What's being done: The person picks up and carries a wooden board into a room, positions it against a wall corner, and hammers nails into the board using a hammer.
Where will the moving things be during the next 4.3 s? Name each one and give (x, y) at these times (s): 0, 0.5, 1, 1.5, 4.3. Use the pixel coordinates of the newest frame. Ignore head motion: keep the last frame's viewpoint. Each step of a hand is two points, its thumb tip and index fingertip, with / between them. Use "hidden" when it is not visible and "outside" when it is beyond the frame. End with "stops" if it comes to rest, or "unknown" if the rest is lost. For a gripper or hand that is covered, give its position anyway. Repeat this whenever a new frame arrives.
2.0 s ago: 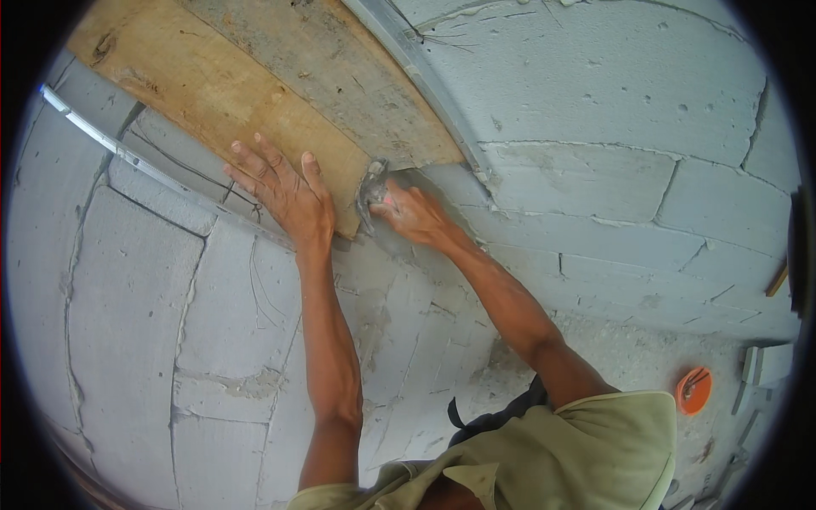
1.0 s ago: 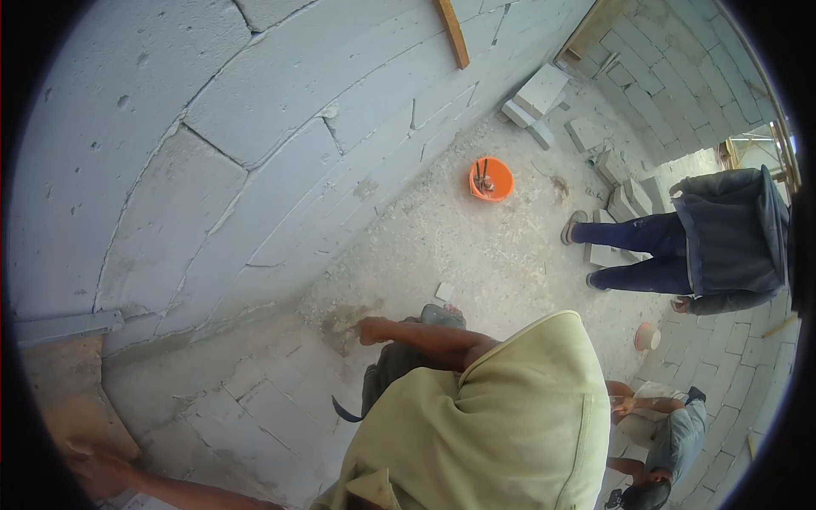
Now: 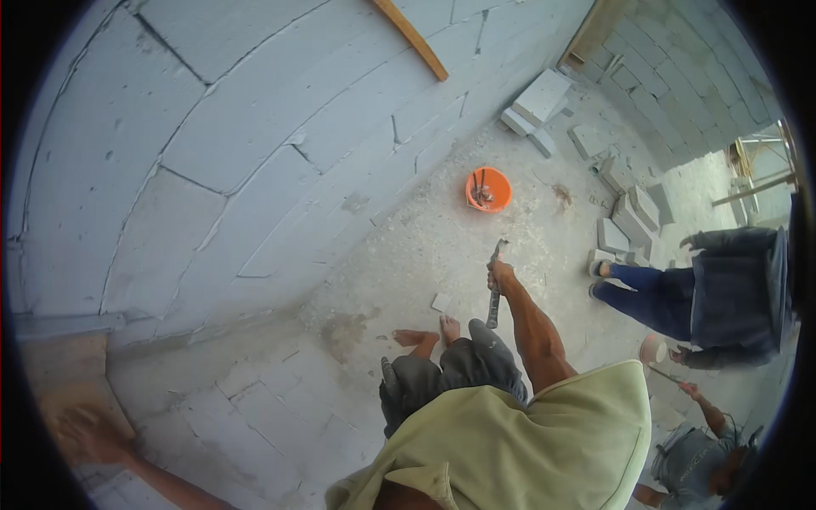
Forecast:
claw hammer with pink and black handle: (495, 280) (486, 268) (478, 273) (468, 296) (468, 295)
left hand: (75, 408)/(62, 414) (75, 388)/(63, 390) (90, 404)/(78, 407) (68, 391)/(59, 392) unknown
right hand: (488, 261)/(491, 264) (480, 263)/(480, 274) (471, 276)/(471, 285) (457, 284)/(460, 285) (451, 273)/(444, 271)

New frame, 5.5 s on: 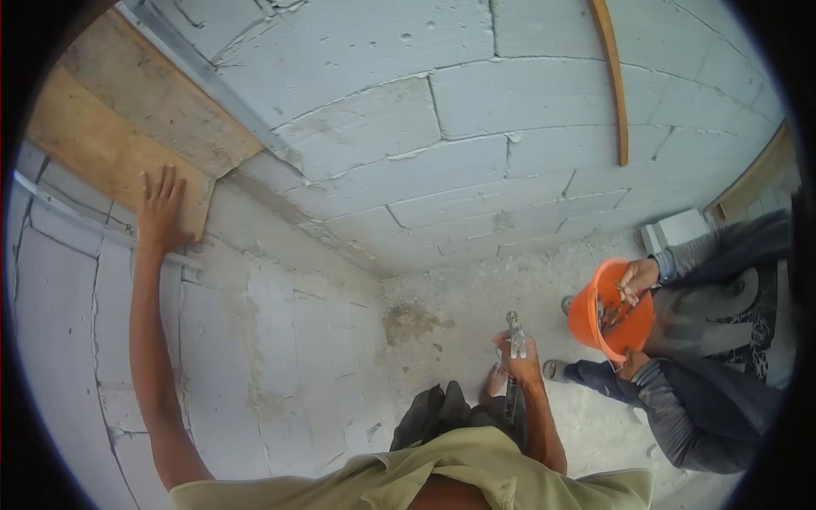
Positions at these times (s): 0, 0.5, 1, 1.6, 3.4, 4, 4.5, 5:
claw hammer with pink and black handle: (515, 363) (584, 341) (550, 324) (272, 223) (219, 245) (223, 242) (222, 244) (226, 238)
small bunch of nails: hidden (564, 286) (426, 244) (243, 193) (147, 184) (179, 215) (186, 178) (190, 173)
left hand: (191, 237)/(179, 176) (172, 224)/(180, 177) (188, 228)/(190, 177) (188, 189)/(190, 173) (155, 187)/(155, 180) (187, 205)/(193, 209) (182, 180)/(186, 168) (188, 173)/(193, 162)
right hand: (502, 342)/(498, 340) (575, 314)/(586, 304) (546, 309)/(549, 286) (241, 195)/(248, 200) (201, 207)/(199, 212) (203, 204)/(197, 210) (204, 203)/(199, 207) (205, 197)/(210, 205)

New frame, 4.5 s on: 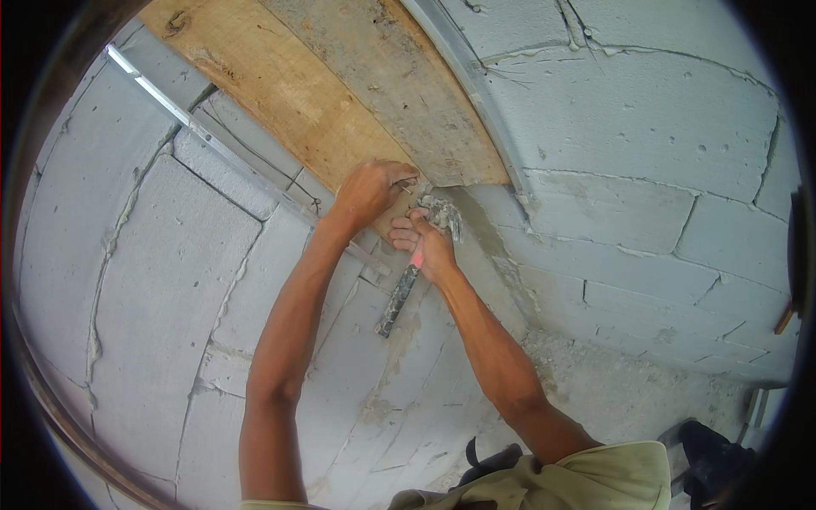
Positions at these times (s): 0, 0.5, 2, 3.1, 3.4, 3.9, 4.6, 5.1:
claw hammer with pink and black handle: (418, 258) (428, 257) (432, 300) (446, 221) (437, 275) (436, 273) (463, 234) (493, 249)
small bunch of nails: (408, 180) (413, 176) (394, 155) (384, 147) (388, 142) (393, 133) (382, 144) (383, 142)
left hand: (402, 180)/(411, 169) (411, 175)/(420, 165) (403, 145)/(404, 137) (386, 128)/(373, 134) (392, 128)/(374, 133) (399, 118)/(377, 121) (384, 128)/(366, 135) (384, 127)/(364, 135)
right hand: (415, 209)/(406, 208) (422, 208)/(421, 214) (422, 295)/(426, 282) (441, 214)/(453, 209) (425, 274)/(434, 263) (420, 265)/(431, 254) (465, 204)/(457, 212) (501, 227)/(489, 248)

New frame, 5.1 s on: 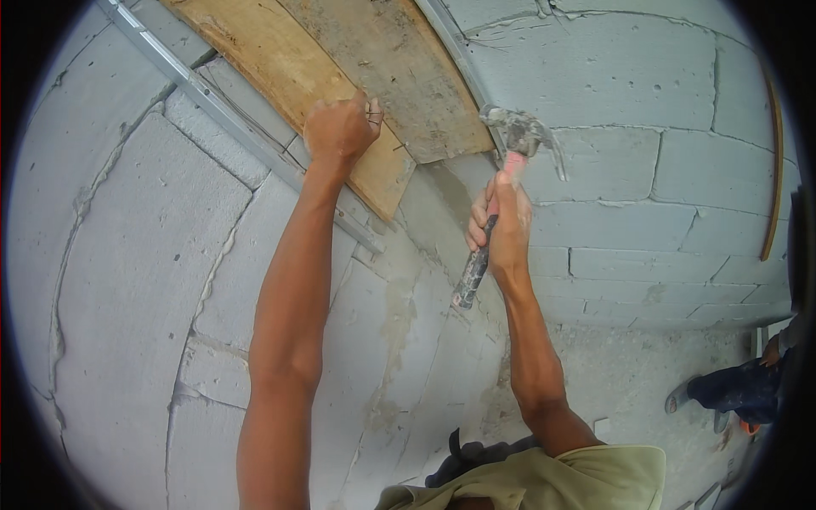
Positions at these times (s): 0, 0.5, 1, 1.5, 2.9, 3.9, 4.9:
claw hammer with pink and black handle: (500, 194) (500, 187) (517, 175) (516, 167) (494, 252) (471, 185) hidden
small bunch of nails: (374, 116) (372, 118) (371, 121) (371, 124) (460, 270) (437, 233) hidden
left hand: (375, 100)/(355, 109) (375, 100)/(354, 110) (376, 103)/(356, 114) (373, 106)/(357, 118) (462, 267)/(459, 262) (445, 226)/(437, 213) unknown
right hand: (506, 169)/(494, 197) (505, 162)/(489, 193) (525, 154)/(504, 190) (513, 160)/(482, 173) (466, 263)/(471, 269) (454, 205)/(454, 200) unknown

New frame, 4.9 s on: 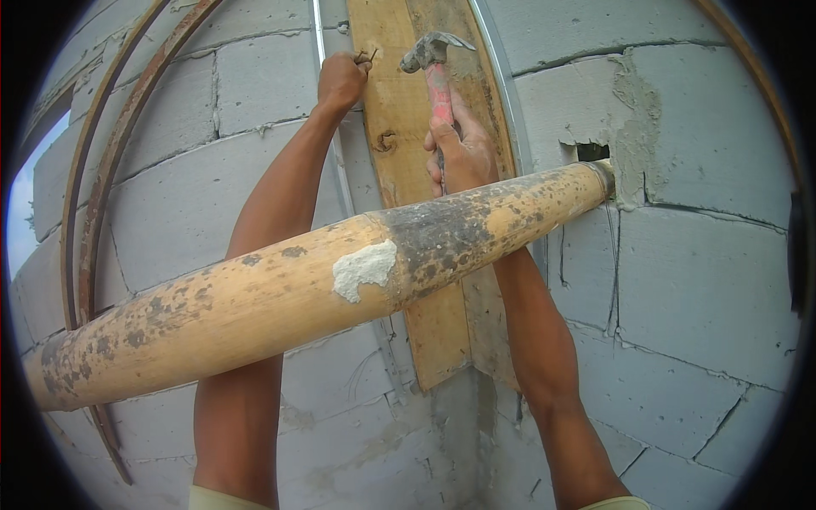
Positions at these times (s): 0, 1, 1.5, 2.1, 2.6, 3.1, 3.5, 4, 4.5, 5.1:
claw hammer with pink and black handle: (440, 102) (422, 90) (426, 97) (424, 92) (441, 84) (474, 76) (449, 80) (384, 109) (448, 160) (623, 403)
small bunch of nails: (366, 59) (377, 63) (365, 68) (373, 139) (374, 142) (379, 139) (381, 141) (383, 140) (386, 140) (459, 137)
left hand: (370, 58)/(364, 56) (373, 63)/(373, 60) (367, 64)/(366, 61) (362, 149)/(362, 142) (375, 146)/(363, 137) (374, 155)/(375, 144) (375, 155)/(373, 151) (373, 155)/(370, 143) (388, 166)/(382, 162) (473, 138)/(473, 152)
right hand: (436, 116)/(445, 89) (413, 75)/(426, 41) (422, 88)/(435, 60) (419, 80)/(431, 58) (441, 79)/(455, 49) (454, 76)/(486, 45) (432, 78)/(462, 41) (380, 106)/(386, 71) (438, 158)/(449, 113) (608, 430)/(611, 388)

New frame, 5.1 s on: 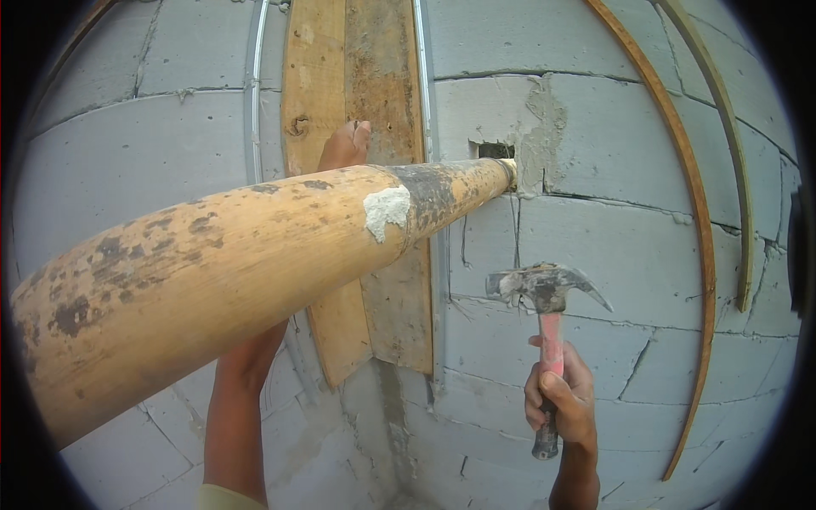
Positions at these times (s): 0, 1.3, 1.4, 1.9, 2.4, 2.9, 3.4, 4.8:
claw hammer with pink and black handle: (551, 347) (430, 38) (430, 9) (479, 31) (481, 34) (470, 33) (498, 61) (430, 70)
small bunch of nails: (356, 129) (389, 71) (389, 69) (374, 67) hidden hidden hidden hidden
left hand: (370, 130)/(366, 144) (393, 65)/(396, 67) (395, 66)/(398, 68) (380, 61)/(384, 68) (392, 97)/(379, 89) (392, 129)/(364, 113) (400, 130)/(373, 112) (387, 164)/(366, 129)
right hand: (550, 368)/(531, 341) (417, 27)/(393, 8) (416, 2)/outside outside outside unknown

